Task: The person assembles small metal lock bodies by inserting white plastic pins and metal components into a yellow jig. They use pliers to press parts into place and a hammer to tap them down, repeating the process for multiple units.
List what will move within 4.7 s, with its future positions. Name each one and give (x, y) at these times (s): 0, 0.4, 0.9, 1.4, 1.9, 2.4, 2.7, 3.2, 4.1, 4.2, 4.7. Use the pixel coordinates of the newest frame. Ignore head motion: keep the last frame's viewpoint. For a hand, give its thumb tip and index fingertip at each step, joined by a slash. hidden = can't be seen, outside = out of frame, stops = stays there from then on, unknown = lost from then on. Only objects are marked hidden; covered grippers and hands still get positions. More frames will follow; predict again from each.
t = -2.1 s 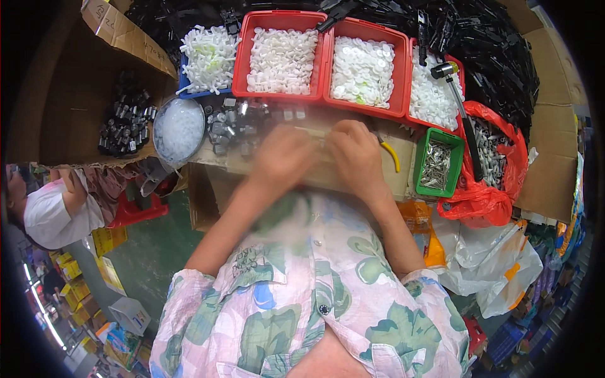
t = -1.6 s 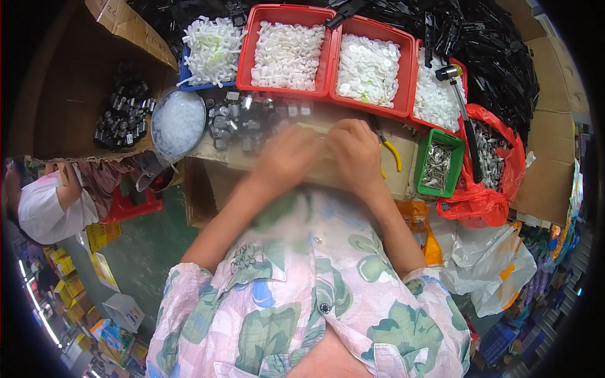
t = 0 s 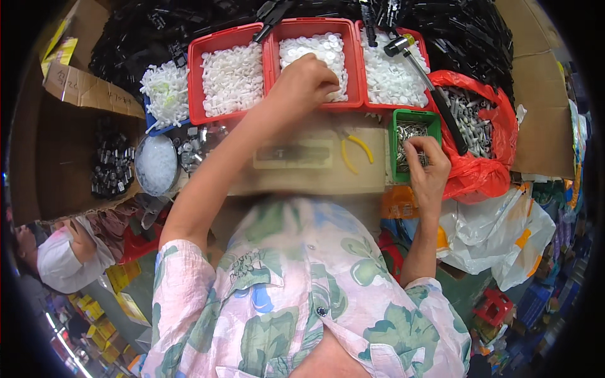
white plastic gear: (333, 93) (326, 108) (325, 117) (326, 126) (319, 136) hidden hidden hidden hidden hidden hidden
small metal pin: hidden (332, 115) (328, 122) (324, 130) (321, 139) hidden hidden hidden hidden hidden hidden
left hand: (331, 90)/(334, 82) (322, 106)/(322, 103) (317, 119)/(319, 108) (317, 128)/(321, 119) (306, 141)/(307, 131) (284, 175)/(287, 163) (282, 174)/(289, 162) (287, 177)/(292, 159) (378, 87)/(376, 83) (377, 84)/(376, 82) (383, 90)/(383, 81)
right hand: (408, 145)/(410, 143) (336, 121)/(340, 120) (331, 128)/(336, 128) (326, 129)/(329, 132) (323, 141)/(325, 134) (302, 155)/(301, 151) (303, 158)/(301, 154) (303, 159)/(300, 153) (412, 143)/(414, 142) stops

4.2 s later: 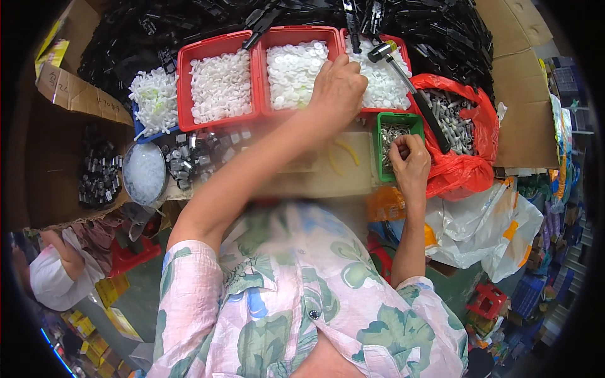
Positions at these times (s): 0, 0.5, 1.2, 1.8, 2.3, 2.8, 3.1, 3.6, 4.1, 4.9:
white plastic gear: hidden hidden (373, 92) (341, 131) (331, 153) (320, 156) (298, 154) hidden hidden hidden
small metal pin: hidden hidden (386, 130) (346, 140) (333, 155) (321, 156) hidden hidden hidden hidden
left hand: (360, 90)/(358, 87) (365, 95)/(365, 86) (368, 93)/(367, 89) (333, 132)/(334, 126) (320, 152)/(323, 145) (314, 154)/(317, 146) (278, 149)/(277, 138) (281, 184)/(285, 169) (276, 183)/(282, 166) (276, 181)/(283, 165)
right hand: (395, 145)/(397, 143) (393, 142)/(396, 140) (389, 134)/(392, 132) (355, 147)/(357, 141) (337, 160)/(338, 160) (328, 158)/(331, 149) (306, 158)/(311, 152) (290, 157)/(293, 152) (289, 159)/(290, 154) (291, 162)/(290, 154)

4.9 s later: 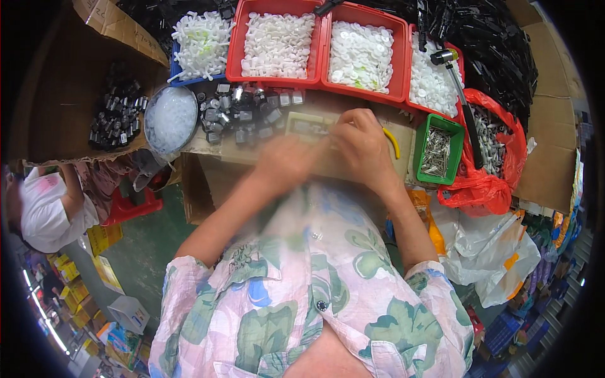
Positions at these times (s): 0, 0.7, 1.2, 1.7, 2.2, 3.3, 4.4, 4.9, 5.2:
white plastic rod: hidden hidden hidden hidden (184, 32) (173, 130) (312, 129) (335, 135) (332, 134)
grey cylindrical part: hidden hidden hidden hidden hidden (455, 125) (339, 133) (355, 140) (359, 138)
left hand: (313, 155)/(326, 140) (315, 153)/(324, 138) (269, 105)/(271, 93) (230, 28)/(227, 23) (181, 37)/(183, 35) (183, 124)/(181, 119) (302, 129)/(298, 118) (324, 142)/(325, 126) (321, 141)/(327, 114)
right hand: (335, 139)/(337, 130) (487, 147)/(490, 139) (495, 148)/(499, 140) (497, 149)/(501, 143) (494, 148)/(497, 140) (453, 131)/(455, 118) (349, 141)/(352, 127) (364, 138)/(360, 133) (374, 136)/(371, 132)

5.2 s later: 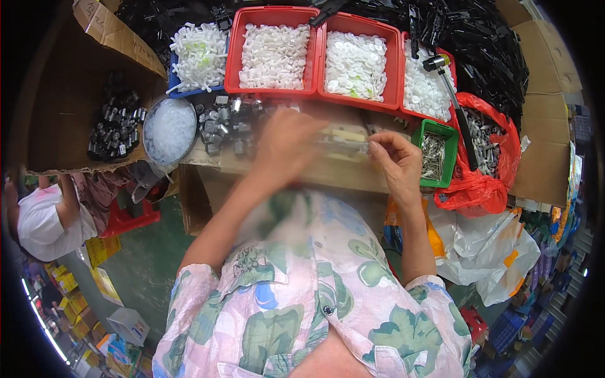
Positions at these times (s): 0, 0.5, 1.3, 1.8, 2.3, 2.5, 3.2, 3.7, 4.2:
long black plastic cover: (414, 32) (414, 32) (414, 32) (406, 24) (336, 134) (333, 136) (320, 143) (345, 147) (345, 147)
left hand: (318, 151)/(323, 124) (325, 146)/(330, 133) (326, 144)/(328, 138) (315, 125)/(317, 108) (302, 115)/(304, 107) (293, 111)/(294, 106) (278, 122)/(280, 117) (310, 147)/(308, 122) (328, 175)/(324, 126)
right hand: (370, 143)/(367, 139) (357, 144)/(356, 140) (390, 93)/(399, 85) (412, 51)/(415, 46) (358, 135)/(356, 118) (360, 144)/(357, 128) (340, 153)/(343, 136) (368, 135)/(376, 113) (451, 98)/(456, 95)

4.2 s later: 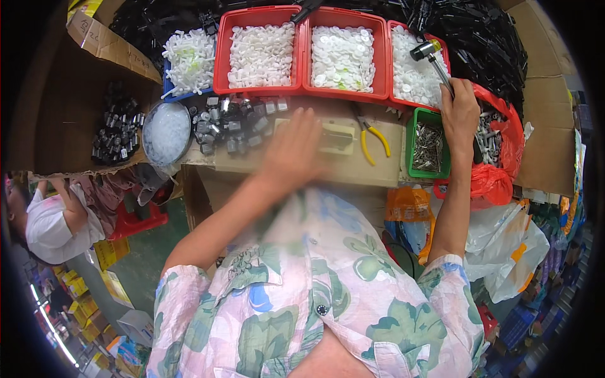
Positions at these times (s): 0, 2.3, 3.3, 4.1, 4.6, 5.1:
small hammer with black grip: (451, 92) (347, 154) (442, 84) stops
yellow-handled pliers: (370, 135) (370, 135) (370, 135) (370, 132) (357, 145) (339, 161)
long black plastic cover: (335, 139) (335, 139) (335, 139) (296, 156) (305, 153) (313, 151)
black plastic base with gears: hidden hidden hidden (295, 156) (304, 154) (312, 151)
left hand: (323, 169)/(314, 121) (328, 172)/(325, 148) (314, 148)/(331, 117) (293, 151)/(295, 142) (307, 149)/(305, 135) (311, 152)/(309, 146)
right hand: (444, 84)/(450, 80) (348, 154)/(346, 136) (434, 78)/(439, 73) (376, 153)/(379, 140) (373, 163)/(360, 147) (349, 173)/(348, 165)

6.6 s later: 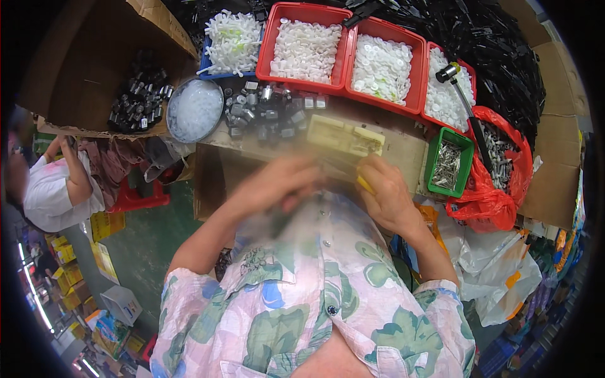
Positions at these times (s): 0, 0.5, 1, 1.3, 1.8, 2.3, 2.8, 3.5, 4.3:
yellow-handled pliers: (359, 180) (396, 145) (394, 140) stops
long black plastic housing: hidden (361, 12) (361, 12) outside (391, 27) (369, 144) (340, 135) hidden hidden
left hand: (312, 170)/(316, 181) (237, 171)/(234, 160) (288, 143)/(293, 128) (289, 146)/(296, 131) (295, 150)/(287, 135) (289, 141)/(283, 135) (282, 141)/(280, 133) (294, 135)/(299, 133) (316, 127)/(312, 120)
right hand: (365, 182)/(365, 175) (395, 156)/(402, 142) (380, 116)/(384, 96) (322, 0)/outside (394, 27)/(405, 26) (331, 146)/(338, 141) (342, 144)/(344, 136) (324, 148)/(327, 130) (331, 140)/(333, 125)

